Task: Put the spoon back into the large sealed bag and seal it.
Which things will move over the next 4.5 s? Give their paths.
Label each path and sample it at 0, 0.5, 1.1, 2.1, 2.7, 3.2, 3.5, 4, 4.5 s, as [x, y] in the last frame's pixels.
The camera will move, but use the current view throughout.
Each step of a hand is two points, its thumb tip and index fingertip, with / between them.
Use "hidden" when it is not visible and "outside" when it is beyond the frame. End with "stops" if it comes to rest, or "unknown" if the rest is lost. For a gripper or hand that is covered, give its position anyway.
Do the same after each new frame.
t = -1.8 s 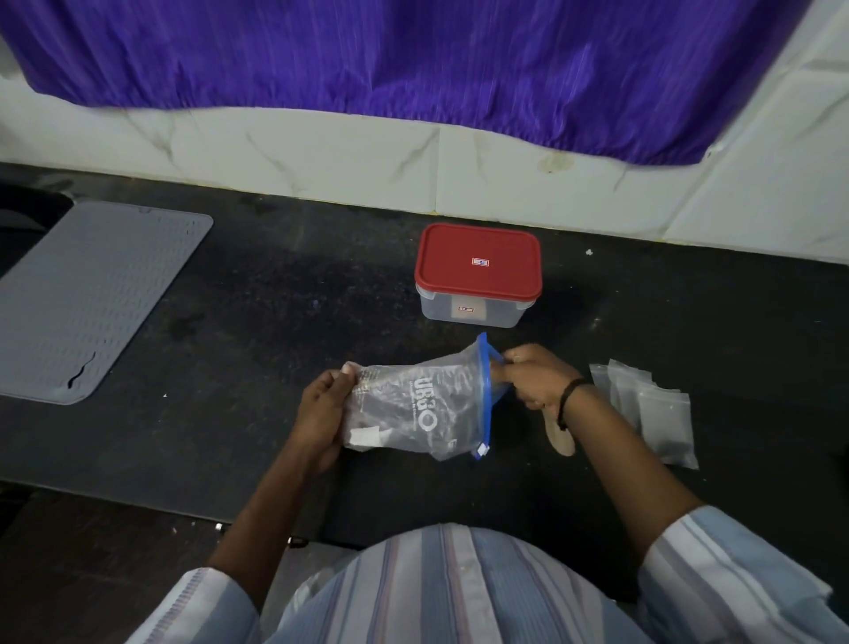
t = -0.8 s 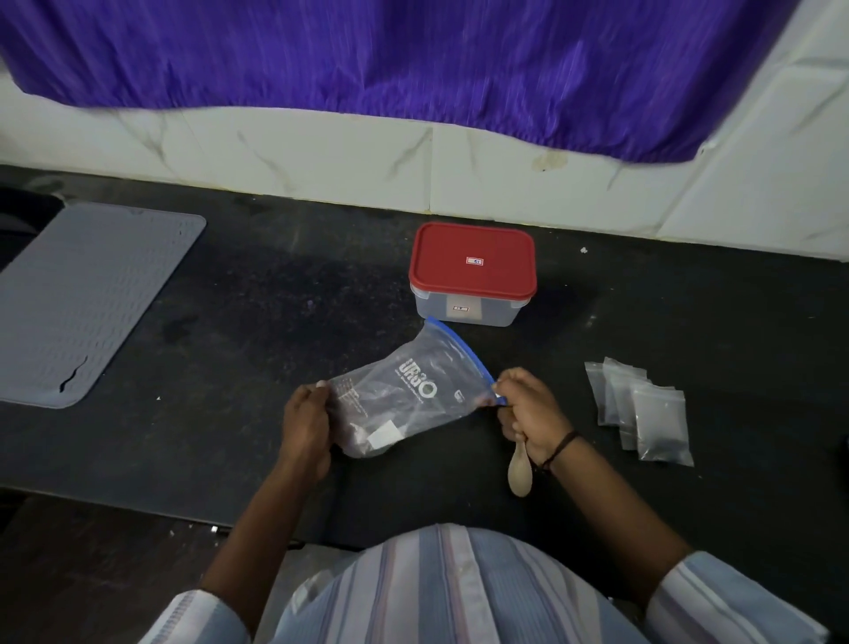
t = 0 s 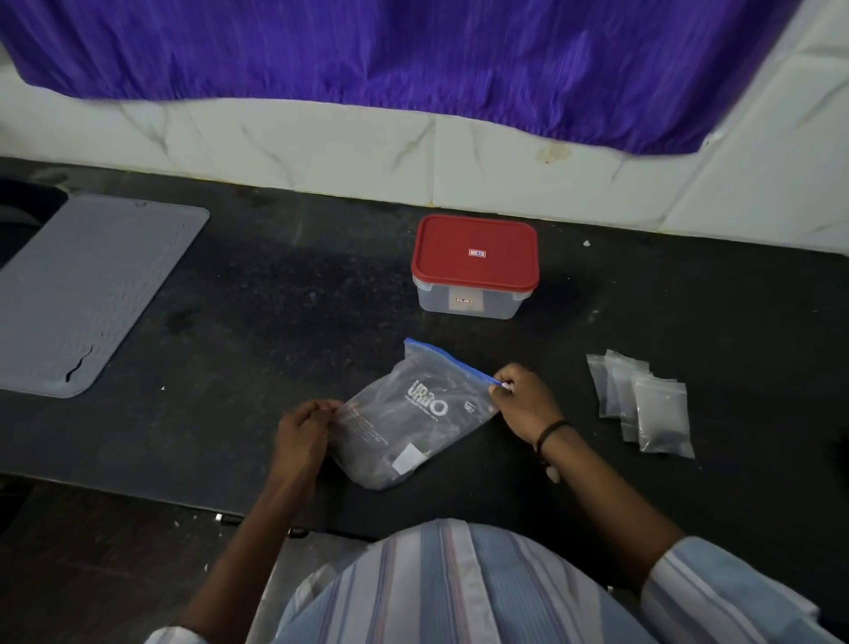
large clear zip bag with blue seal: [414, 416] [446, 441] [404, 391] [410, 394] [418, 410] [415, 445] [410, 447] stops
left hand: [325, 406]/[344, 414] [372, 409]/[377, 422] [348, 404]/[349, 432] [361, 420]/[353, 433] [419, 372]/[398, 342] [412, 395]/[397, 356] [408, 397]/[390, 359] [450, 358]/[452, 359] [463, 357]/[463, 363]
right hand: [492, 383]/[493, 387] [437, 358]/[450, 361] [436, 379]/[457, 396] [458, 452]/[465, 453] [465, 461]/[477, 471] [452, 404]/[476, 396] [448, 410]/[472, 381] [459, 368]/[471, 363] [460, 369]/[477, 353]

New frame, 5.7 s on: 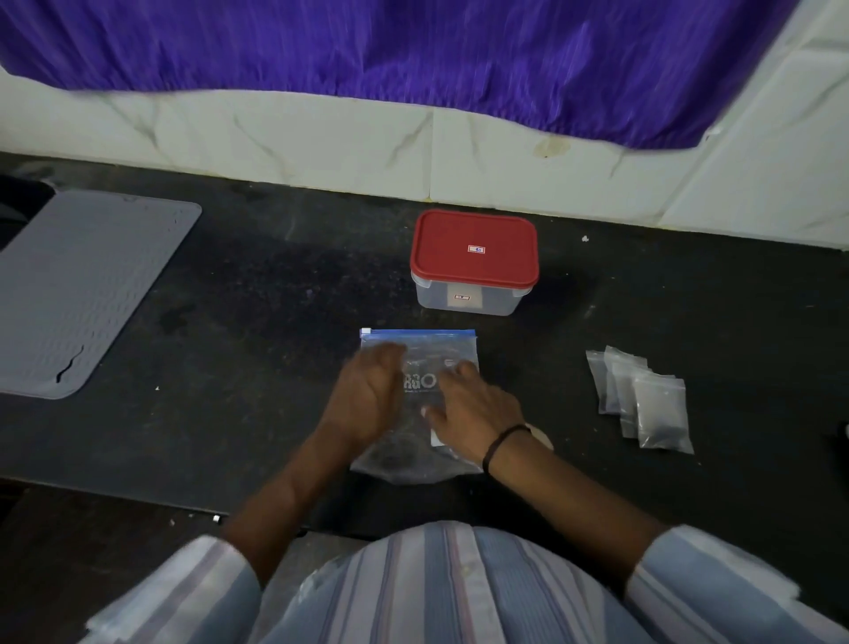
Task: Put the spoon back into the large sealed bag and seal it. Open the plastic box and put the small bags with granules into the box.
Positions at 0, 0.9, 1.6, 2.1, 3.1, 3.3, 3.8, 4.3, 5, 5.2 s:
wooden spoon: [537, 437] hidden [446, 417] [444, 420] stops
red plastic lid: [476, 248] [476, 248] [476, 248] [476, 248] [479, 246] [479, 245] [565, 205] [591, 294] stops
clear plastic box: [471, 291] [471, 291] [471, 291] [471, 291] [494, 291] [492, 294] [467, 264] stops
left hand: [396, 369]/[398, 352] [418, 411]/[411, 381] [424, 404]/[413, 378] [416, 400]/[413, 380] [410, 271]/[421, 269] [410, 270]/[417, 275] [402, 269]/[411, 269] [408, 251]/[414, 265] [614, 331]/[618, 329] [614, 368]/[615, 356]
right hand: [426, 404]/[436, 373] [440, 363]/[427, 372] [464, 379]/[473, 385] [468, 425]/[455, 418] [427, 283]/[432, 268] [423, 261]/[435, 258] [595, 173]/[597, 168] [646, 308]/[649, 302] [680, 406]/[665, 375] [675, 412]/[668, 383]

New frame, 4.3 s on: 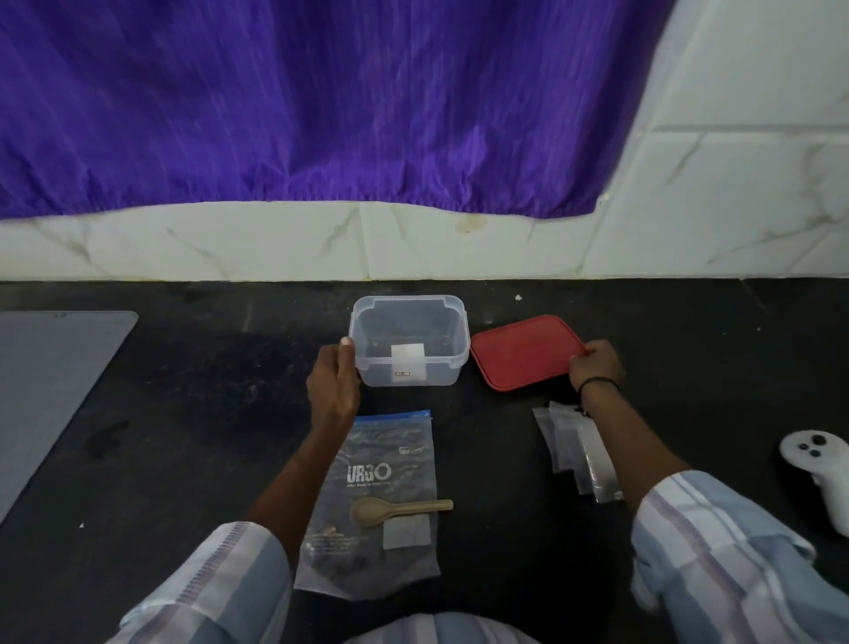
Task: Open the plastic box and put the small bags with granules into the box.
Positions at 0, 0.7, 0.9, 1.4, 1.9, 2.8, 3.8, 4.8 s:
small bag of granules: [604, 465] [604, 465] [614, 463] [615, 462] [622, 468] [434, 321] hidden [414, 351]
small bag of granules: [580, 456] [580, 456] [583, 454] [590, 454] [600, 457] [378, 323] hidden [384, 348]
left hand: [343, 339]/[353, 351] [548, 392]/[552, 389] [559, 425]/[559, 412] [584, 426]/[586, 407] [592, 425]/[597, 426] [351, 305]/[362, 294] [387, 320]/[388, 309] [490, 336]/[494, 339]
right hand: [580, 359]/[582, 353] [628, 452]/[610, 422] [625, 459]/[614, 429] [629, 459]/[631, 460] [650, 463]/[639, 450] [450, 301]/[433, 291] [420, 309]/[418, 311] [549, 342]/[549, 347]

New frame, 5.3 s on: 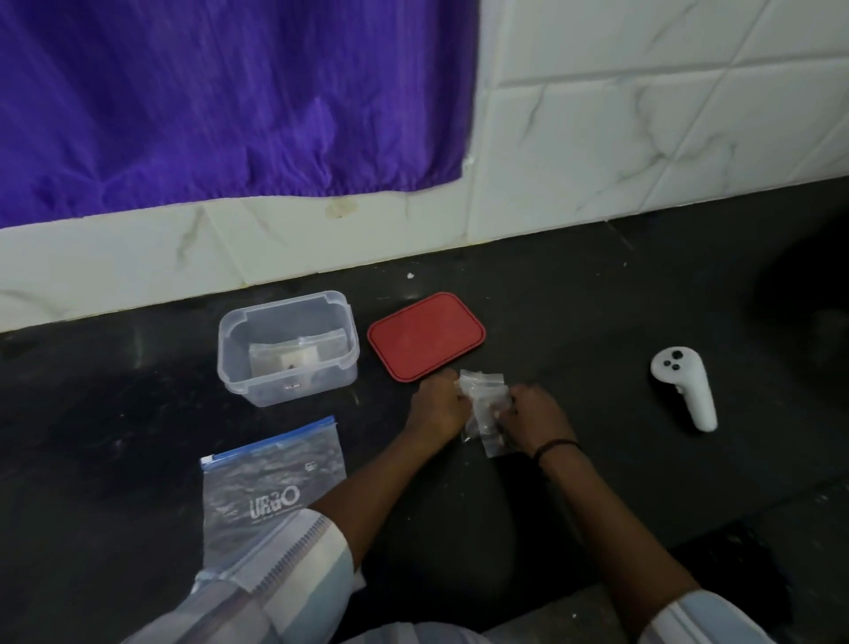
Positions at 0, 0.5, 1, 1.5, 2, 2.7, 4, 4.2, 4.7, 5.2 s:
small bag of granules: [499, 425] [498, 416] [337, 307] [291, 337] [288, 342] [283, 349] [283, 349] hidden hidden hidden
small bag of granules: [478, 404] [471, 398] [295, 317] [280, 347] hidden hidden [256, 361] hidden hidden hidden
small bag of granules: [486, 385] [486, 385] [486, 385] hidden hidden hidden [381, 343] [317, 318] [289, 351] hidden
left hand: [464, 396]/[464, 396] [466, 378]/[465, 379] [267, 308]/[259, 290] [268, 341]/[245, 303] [275, 357]/[261, 339] [298, 304]/[306, 303] [360, 331]/[367, 336] [281, 310]/[292, 307] [275, 347]/[283, 355] [283, 344]/[280, 354]
right hand: [504, 409]/[508, 403] [510, 405]/[512, 379] [367, 298]/[355, 288] [315, 318]/[319, 326] [306, 333]/[316, 331] [327, 294]/[322, 305] [402, 343]/[391, 332] [336, 315]/[320, 306] [307, 331]/[312, 324] [303, 341]/[311, 344]

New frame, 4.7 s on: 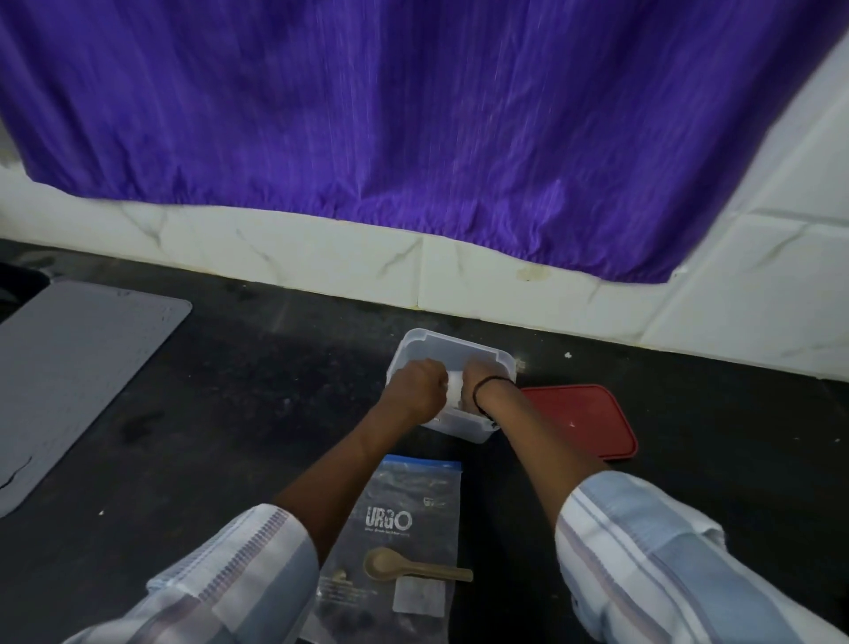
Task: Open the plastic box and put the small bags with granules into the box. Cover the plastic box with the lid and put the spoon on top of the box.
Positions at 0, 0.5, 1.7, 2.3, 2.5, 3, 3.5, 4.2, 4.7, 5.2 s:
red plastic lid: [578, 421] [578, 421] [578, 421] [574, 422] [582, 420] [574, 379] [453, 369] [459, 380] stops
clear plastic box: [451, 384] [451, 383] [451, 411] stops
small bag of granules: [454, 389] hidden [479, 401] [479, 401] [479, 401] hidden hidden hidden hidden hidden
left hand: [438, 379]/[439, 388] [446, 379]/[437, 385] [457, 383]/[457, 388] [575, 499]/[562, 455] [586, 496]/[568, 449] [520, 365]/[521, 345] [396, 355]/[401, 365] [400, 368]/[402, 383] [398, 368]/[404, 383] [394, 457]/[397, 469]
right hand: [468, 375]/[470, 368] [461, 382]/[463, 387] [494, 377]/[485, 370] [620, 452]/[632, 459] [640, 444]/[647, 447] [536, 411]/[534, 401] [515, 389]/[515, 375] [523, 395]/[519, 376] [521, 395]/[519, 377] [420, 607]/[418, 577]

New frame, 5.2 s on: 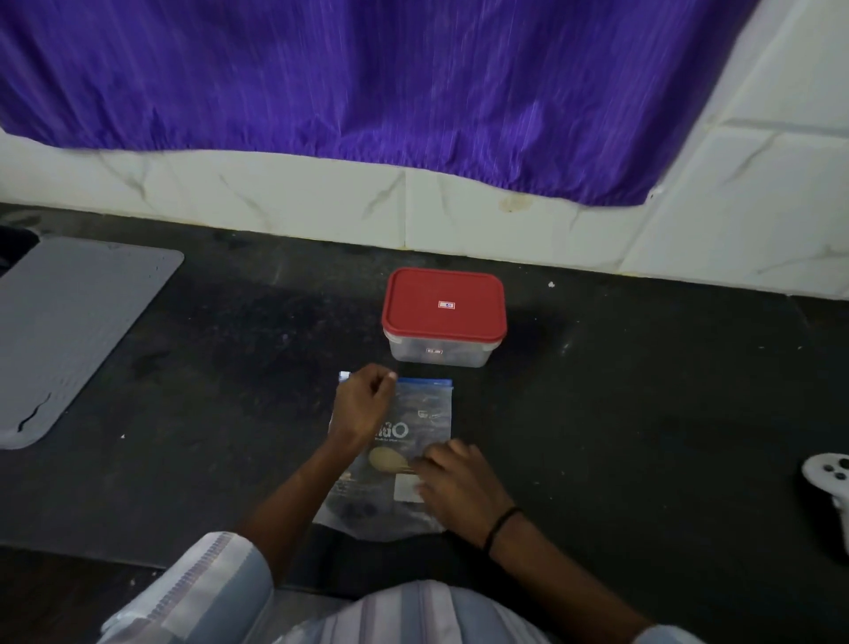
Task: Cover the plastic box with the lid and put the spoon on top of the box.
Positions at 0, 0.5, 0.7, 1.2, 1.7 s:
wooden spoon: [402, 463] [457, 318] [447, 288] [449, 303] [452, 303]
left hand: [388, 375]/[392, 386] [396, 398]/[401, 406] [399, 404]/[403, 405] [402, 408]/[402, 405] [431, 427]/[416, 381]
right hand: [417, 494]/[414, 473] [476, 338]/[472, 334] [468, 300]/[462, 300] [477, 317]/[479, 305] [449, 435]/[467, 398]

